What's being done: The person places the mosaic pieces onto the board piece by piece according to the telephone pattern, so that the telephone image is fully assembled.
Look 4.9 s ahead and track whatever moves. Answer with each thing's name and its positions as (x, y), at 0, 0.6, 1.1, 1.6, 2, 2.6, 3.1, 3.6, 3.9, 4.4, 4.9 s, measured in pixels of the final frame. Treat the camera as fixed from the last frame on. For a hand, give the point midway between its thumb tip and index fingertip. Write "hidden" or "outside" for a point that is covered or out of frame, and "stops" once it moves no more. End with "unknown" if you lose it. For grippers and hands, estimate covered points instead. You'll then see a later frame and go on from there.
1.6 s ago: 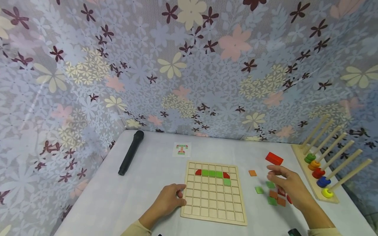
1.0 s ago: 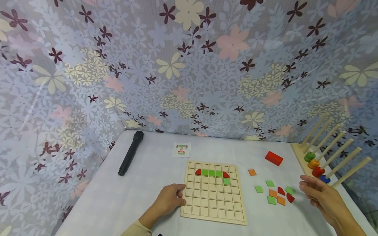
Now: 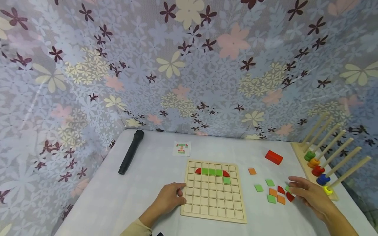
green square tile: (288, 188) (291, 191) (293, 193) (288, 178) (266, 164) (241, 160) (215, 163) (200, 176) stops
right hand: (291, 182) (294, 189) (295, 193) (288, 176) (268, 163) (245, 159) (220, 163) (205, 175) (204, 177) (208, 173) (245, 160)

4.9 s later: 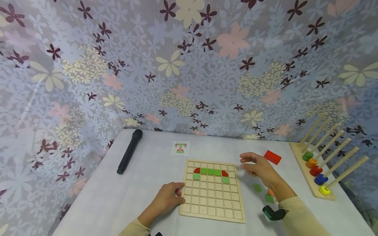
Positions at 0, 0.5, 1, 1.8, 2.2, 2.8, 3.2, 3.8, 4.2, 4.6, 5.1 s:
orange square tile: (251, 171) (251, 171) (251, 171) (250, 172) (253, 170) (248, 161) (235, 163) (218, 170) (211, 177) stops
right hand: (244, 160) (260, 161) (255, 166) (253, 171) (254, 170) (250, 159) (239, 162) (221, 169) (215, 177) (215, 178) (221, 175)

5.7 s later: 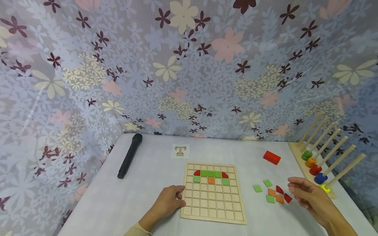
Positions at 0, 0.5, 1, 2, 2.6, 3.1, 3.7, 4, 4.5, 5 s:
orange square tile: (280, 199) (279, 199) (283, 199) (285, 199) (284, 185) (258, 177) (230, 175) (221, 174) (213, 179) (212, 187)
right hand: (289, 183) (281, 197) (284, 200) (286, 197) (285, 181) (260, 176) (234, 174) (226, 173) (217, 178) (217, 187)

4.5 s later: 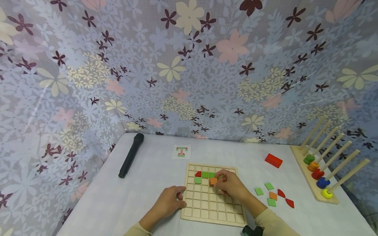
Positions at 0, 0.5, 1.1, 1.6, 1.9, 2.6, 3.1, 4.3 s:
orange square tile: (214, 181) (213, 189) stops
orange square tile: (273, 196) (273, 196) (273, 196) (273, 196) (273, 196) (273, 196) (273, 195) (279, 190)
right hand: (218, 180) (218, 189) (218, 188) (222, 185) (252, 176) (278, 189) (276, 193) (280, 185)

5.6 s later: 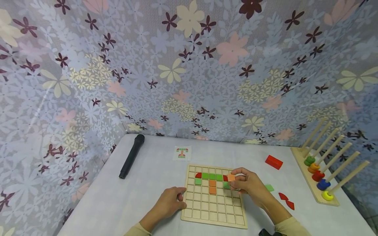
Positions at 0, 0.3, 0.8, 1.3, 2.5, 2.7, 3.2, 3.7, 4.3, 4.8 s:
orange square tile: (232, 178) (219, 186) (213, 196) stops
red quarter-circle tile: (281, 195) (281, 195) (281, 195) (281, 195) (281, 195) (282, 197) (282, 196) (282, 195) (281, 186) (274, 184)
right hand: (235, 177) (223, 185) (218, 198) (216, 198) (287, 191) (286, 199) (285, 199) (286, 196) (281, 183) (272, 181)

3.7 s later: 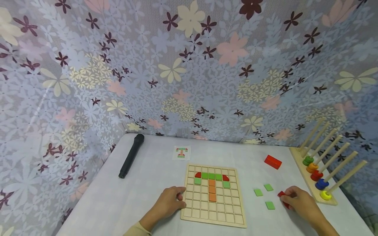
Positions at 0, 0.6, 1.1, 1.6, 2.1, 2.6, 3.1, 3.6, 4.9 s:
red quarter-circle tile: (281, 194) (280, 185) (273, 184) (260, 180) (229, 189) (221, 198) stops
right hand: (285, 195) (280, 183) (271, 181) (260, 178) (231, 188) (224, 199) (223, 199) (223, 198) (288, 200)

